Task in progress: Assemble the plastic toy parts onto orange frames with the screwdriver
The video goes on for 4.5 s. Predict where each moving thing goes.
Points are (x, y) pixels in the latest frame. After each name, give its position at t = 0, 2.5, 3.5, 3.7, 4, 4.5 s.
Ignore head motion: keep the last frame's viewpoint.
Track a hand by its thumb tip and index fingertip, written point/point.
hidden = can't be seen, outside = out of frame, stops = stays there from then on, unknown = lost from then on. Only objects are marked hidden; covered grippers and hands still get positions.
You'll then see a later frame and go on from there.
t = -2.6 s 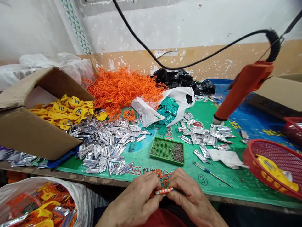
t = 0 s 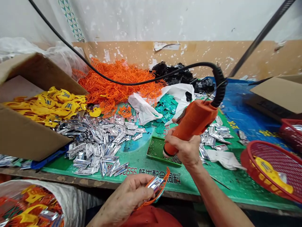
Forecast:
orange electric screwdriver: (191, 125) (221, 138) (230, 146) (242, 128) (207, 130) (201, 130)
orange plastic toy frame: (159, 189) (156, 185) (152, 188) (144, 179) (144, 171) (148, 173)
left hand: (158, 192)/(163, 193) (158, 184)/(164, 187) (157, 185)/(161, 185) (148, 175)/(149, 176) (144, 166)/(142, 169) (147, 169)/(143, 174)
right hand: (166, 136)/(171, 130) (180, 153)/(188, 128) (179, 159)/(190, 134) (190, 140)/(202, 124) (175, 139)/(180, 137) (172, 139)/(176, 140)

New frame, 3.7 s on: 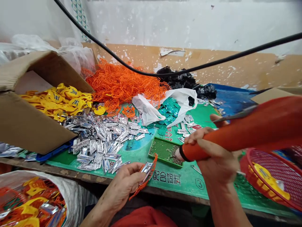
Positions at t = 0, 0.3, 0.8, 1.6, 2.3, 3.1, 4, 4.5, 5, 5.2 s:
orange electric screwdriver: (243, 131) (209, 132) (203, 132) (228, 126) (208, 134) (198, 135) (198, 146) (222, 132) (213, 117) (213, 117)
orange plastic toy frame: (147, 177) (147, 169) (151, 171) (147, 171) (146, 173) (146, 173) (146, 175) (141, 169) (148, 153) (149, 154)
left hand: (151, 173)/(152, 174) (147, 164)/(144, 168) (150, 167)/(145, 172) (151, 165)/(149, 165) (151, 159)/(146, 170) (151, 160)/(148, 170) (151, 161)/(149, 170) (139, 152)/(136, 160) (140, 153)/(140, 152) (142, 156)/(141, 154)
right hand: (195, 140)/(207, 126) (179, 139)/(184, 138) (175, 140)/(179, 141) (188, 137)/(193, 126) (174, 150)/(181, 125) (165, 149)/(171, 128) (153, 159)/(159, 143) (185, 138)/(197, 123) (180, 147)/(213, 124) (156, 162)/(158, 143)

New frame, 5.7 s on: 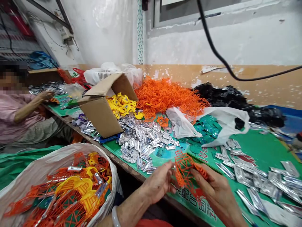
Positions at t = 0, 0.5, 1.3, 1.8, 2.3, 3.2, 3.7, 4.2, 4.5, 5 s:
orange plastic toy frame: (186, 172) (174, 180) (156, 172) (152, 169) (150, 168) (154, 169) (156, 169) (164, 177) (175, 160) (184, 164)
silver plastic toy part: hidden hidden hidden (166, 153) (167, 154) (166, 167) (171, 167) (175, 180) (178, 173) (185, 176)
left hand: (175, 161)/(181, 171) (171, 169)/(176, 170) (156, 159)/(158, 160) (147, 154)/(155, 160) (148, 154)/(157, 157) (152, 154)/(164, 158) (154, 150)/(164, 158) (165, 156)/(165, 152) (172, 175)/(181, 166) (175, 174)/(187, 177)
right hand: (190, 170)/(186, 168) (173, 170)/(170, 173) (165, 151)/(166, 146) (165, 155)/(165, 151) (161, 153)/(163, 155) (167, 169)/(167, 161) (173, 165)/(174, 164) (174, 174)/(171, 169) (180, 169)/(178, 165) (187, 178)/(189, 176)

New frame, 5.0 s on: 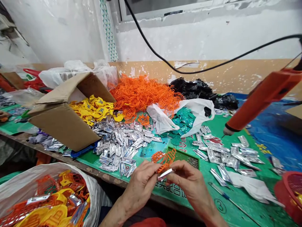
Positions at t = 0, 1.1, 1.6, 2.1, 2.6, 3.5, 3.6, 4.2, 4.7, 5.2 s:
orange plastic toy frame: (164, 161) (185, 184) (186, 184) (185, 184) (184, 179) (181, 175) (180, 175) (178, 180) (172, 182) (159, 178)
silver plastic toy part: (165, 173) (188, 204) (189, 203) (187, 201) hidden hidden hidden (178, 196) (174, 196) (159, 176)
left hand: (157, 173)/(168, 173) (177, 207)/(187, 198) (179, 205)/(187, 199) (175, 203)/(187, 200) (176, 193)/(184, 191) (170, 187)/(178, 187) (170, 187)/(179, 184) (170, 190)/(174, 198) (169, 199)/(171, 210) (162, 179)/(160, 194)
right hand: (167, 175)/(169, 172) (193, 213)/(198, 210) (191, 213)/(197, 210) (189, 209)/(192, 207) (190, 195)/(185, 188) (187, 193)/(185, 188) (187, 193)/(185, 188) (180, 196)/(178, 196) (174, 194)/(172, 199) (230, 158)/(250, 149)

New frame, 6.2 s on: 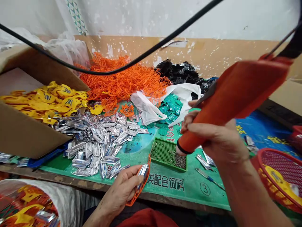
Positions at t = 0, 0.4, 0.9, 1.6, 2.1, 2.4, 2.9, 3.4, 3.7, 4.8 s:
orange electric screwdriver: (229, 101) (211, 126) (205, 128) (205, 130) (244, 140) (241, 156) (235, 156) (239, 161) (241, 163) (222, 133)
orange plastic toy frame: (143, 182) (143, 182) (151, 187) (158, 194) (156, 196) (156, 198) (155, 199) (155, 200) (153, 202) (144, 176)
silver plastic toy part: (143, 172) (144, 171) (150, 180) (159, 183) (159, 184) (158, 185) (157, 185) (158, 185) (156, 186) (141, 166)
left hand: (147, 174)/(152, 173) (149, 174)/(155, 170) (155, 181)/(159, 194) (164, 191)/(168, 196) (162, 194)/(168, 193) (163, 194)/(170, 192) (161, 194)/(168, 194) (163, 194)/(169, 197) (162, 194)/(163, 195) (147, 166)/(146, 164)
right hand: (187, 124)/(190, 105) (177, 137)/(183, 135) (175, 139)/(181, 136) (175, 140)/(180, 140) (206, 145)/(212, 125) (210, 164)/(210, 129) (195, 165)/(205, 135) (192, 169)/(197, 138) (188, 172)/(196, 143) (187, 142)/(192, 138)

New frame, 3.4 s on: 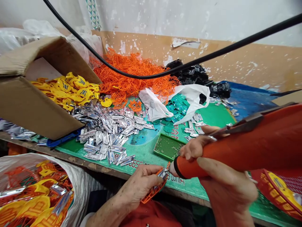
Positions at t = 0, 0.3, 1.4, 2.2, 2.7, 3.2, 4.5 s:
orange electric screwdriver: (243, 148) (245, 149) (228, 132) (220, 134) (251, 128) (216, 137) (212, 143)
orange plastic toy frame: (158, 186) (156, 187) (149, 166) (151, 171) (150, 173) (150, 174) (150, 175)
silver plastic toy part: (162, 174) (160, 174) (147, 156) (149, 161) (147, 166) (151, 169) (152, 169)
left hand: (166, 181)/(171, 185) (165, 181)/(166, 183) (153, 157)/(150, 156) (153, 159)/(150, 163) (155, 158)/(151, 165) (155, 159)/(148, 167) (154, 160)/(152, 169)
right hand: (199, 155)/(205, 130) (195, 157)/(204, 134) (193, 138)/(198, 134) (188, 139)/(193, 139) (207, 136)/(218, 120) (183, 146)/(191, 123) (162, 155)/(169, 146)

